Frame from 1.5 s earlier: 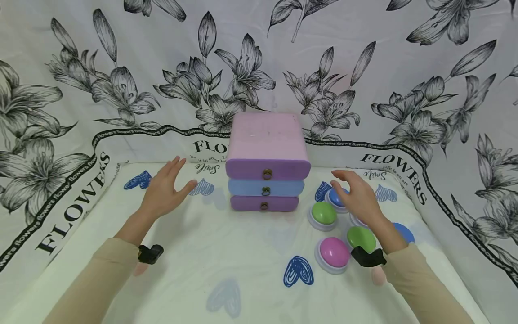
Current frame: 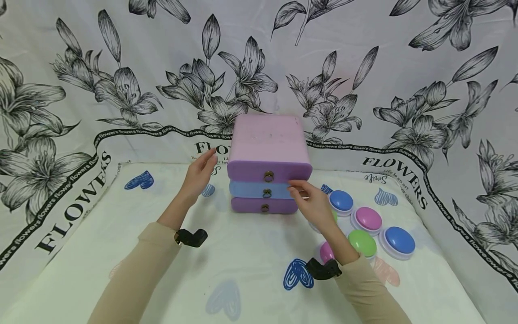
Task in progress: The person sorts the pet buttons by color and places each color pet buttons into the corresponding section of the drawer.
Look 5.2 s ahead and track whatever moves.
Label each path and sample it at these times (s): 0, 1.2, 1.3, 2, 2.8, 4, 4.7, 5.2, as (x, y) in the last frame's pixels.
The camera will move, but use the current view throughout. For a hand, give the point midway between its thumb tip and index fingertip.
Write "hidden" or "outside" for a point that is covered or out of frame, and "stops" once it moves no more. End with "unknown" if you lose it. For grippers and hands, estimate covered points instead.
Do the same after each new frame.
purple drawer with brass pull: (270, 171) (270, 171) (270, 171) (270, 171) (270, 176) (269, 188) (269, 194) (270, 198)
left hand: (208, 151) (227, 144) stops
right hand: (283, 187) (265, 184) (264, 184) (255, 180) (257, 187) (256, 211) (257, 225) (259, 234)

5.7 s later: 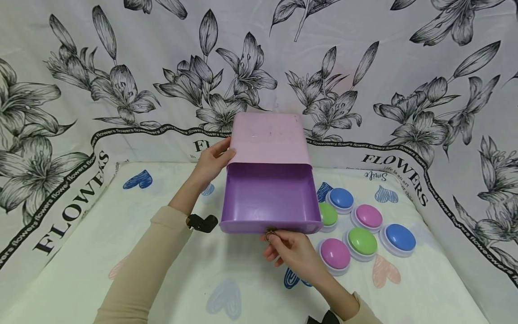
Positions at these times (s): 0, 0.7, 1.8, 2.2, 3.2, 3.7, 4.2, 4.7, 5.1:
pink pet button: (334, 255) (334, 255) (334, 255) (334, 255) (334, 255) (333, 254) (333, 255) (336, 245) (337, 230)
right hand: (259, 240) (258, 247) (268, 254) (288, 259) (331, 250) (331, 253) (330, 254) (333, 243) (334, 230)

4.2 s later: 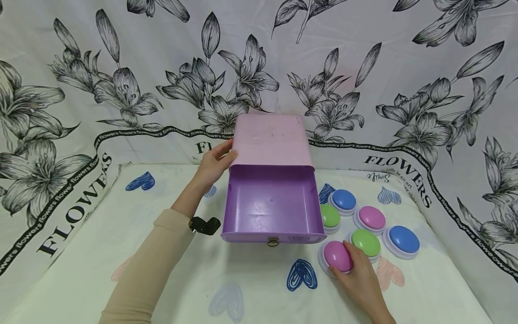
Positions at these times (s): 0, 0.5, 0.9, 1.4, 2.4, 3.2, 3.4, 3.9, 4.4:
pink pet button: (337, 257) (340, 248) (341, 232) (343, 214) (343, 187) (311, 180) (299, 182) (273, 190) (256, 190)
right hand: (332, 256) (336, 245) (337, 232) (338, 211) (339, 186) (305, 178) (292, 180) (266, 187) (248, 189)

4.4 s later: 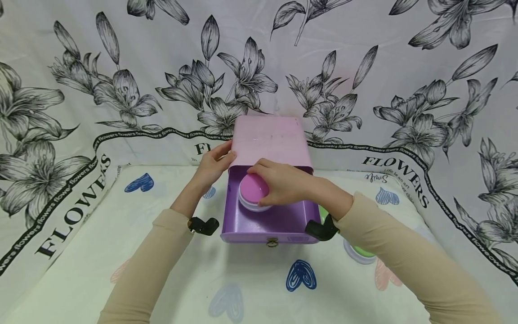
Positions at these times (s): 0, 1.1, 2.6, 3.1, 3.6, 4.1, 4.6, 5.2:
right hand: (247, 189) (245, 190) (282, 165) (312, 157) (335, 161) (350, 174) (360, 191) (365, 213)

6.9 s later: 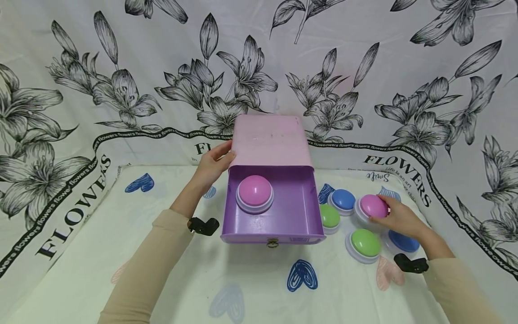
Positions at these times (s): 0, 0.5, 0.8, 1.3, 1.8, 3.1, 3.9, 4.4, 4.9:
pink pet button: (372, 208) (366, 197) (360, 191) (344, 184) (319, 184) (291, 207) (291, 209) stops
right hand: (369, 208) (364, 197) (357, 192) (341, 183) (317, 185) (286, 206) (284, 207) (283, 210) (282, 205)

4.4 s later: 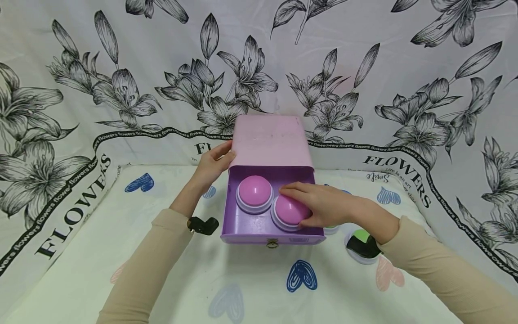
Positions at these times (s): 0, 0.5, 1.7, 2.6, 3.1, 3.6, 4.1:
right hand: (283, 210) (282, 205) (280, 259) (264, 262) (266, 257) (259, 253) (261, 251)

